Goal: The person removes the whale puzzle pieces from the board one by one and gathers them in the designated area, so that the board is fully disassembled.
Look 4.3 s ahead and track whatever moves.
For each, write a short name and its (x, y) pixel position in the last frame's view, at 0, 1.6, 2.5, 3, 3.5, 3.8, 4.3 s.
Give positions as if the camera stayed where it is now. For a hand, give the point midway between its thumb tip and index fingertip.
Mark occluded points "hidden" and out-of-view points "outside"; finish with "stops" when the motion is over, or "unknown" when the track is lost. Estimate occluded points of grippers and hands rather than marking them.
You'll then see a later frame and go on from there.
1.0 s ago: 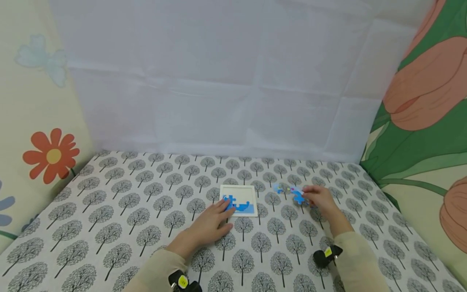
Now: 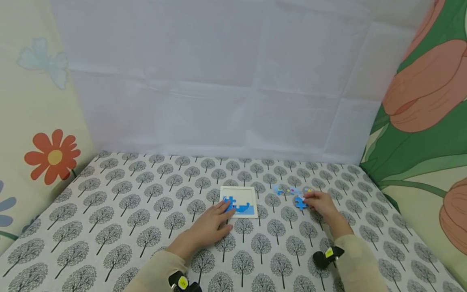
right hand: (288, 196) (286, 197) (286, 196) (287, 193) (287, 190) (281, 188) (262, 186)

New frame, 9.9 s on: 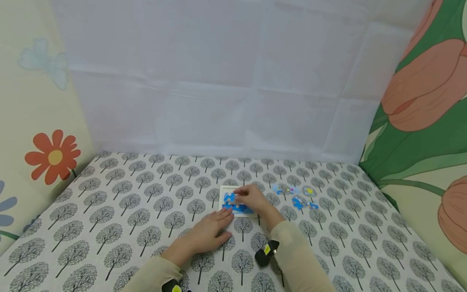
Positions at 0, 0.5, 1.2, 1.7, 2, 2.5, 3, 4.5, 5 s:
blue whale puzzle edge piece: (230, 197) (234, 195) (251, 192) (262, 192) (269, 193) (278, 194) (281, 197) (279, 201) (279, 201)
right hand: (219, 194) (223, 192) (240, 189) (250, 190) (257, 190) (266, 191) (269, 194) (267, 197) (267, 197)

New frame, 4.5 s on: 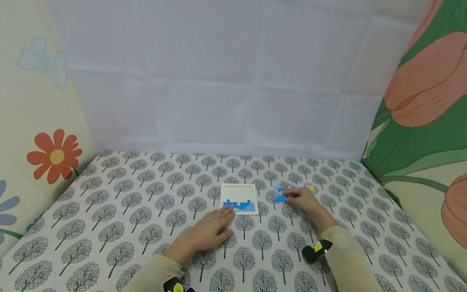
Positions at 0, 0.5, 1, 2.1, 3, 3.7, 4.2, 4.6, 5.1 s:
right hand: (268, 195) (268, 195) (269, 193) (261, 187) (239, 196) (235, 203) stops

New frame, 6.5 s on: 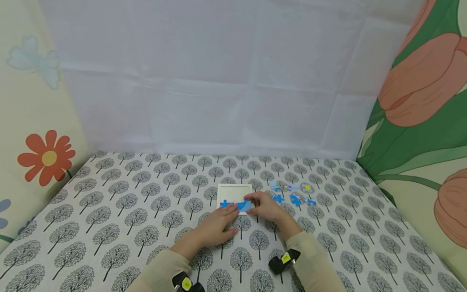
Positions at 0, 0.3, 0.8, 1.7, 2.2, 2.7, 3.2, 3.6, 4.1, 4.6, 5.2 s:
blue whale puzzle corner piece: (246, 206) (246, 206) (246, 206) (247, 206) (248, 204) (249, 200) (253, 197) (261, 195) (273, 195) (290, 196) (305, 199)
right hand: (230, 203) (230, 203) (230, 203) (230, 203) (233, 201) (233, 198) (237, 194) (244, 192) (257, 192) (271, 194) (287, 196)

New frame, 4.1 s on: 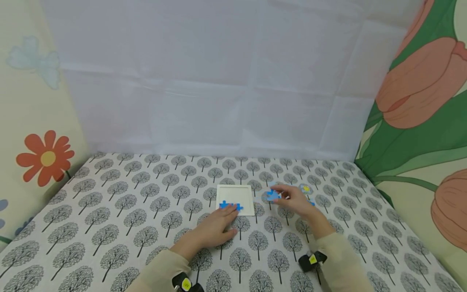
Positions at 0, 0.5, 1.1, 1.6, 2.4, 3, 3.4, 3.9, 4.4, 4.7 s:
blue whale puzzle corner piece: (272, 195) (288, 197) (304, 199) (311, 203) (315, 209) (316, 215) stops
right hand: (256, 193) (270, 194) (286, 196) (294, 201) (299, 207) (298, 212) stops

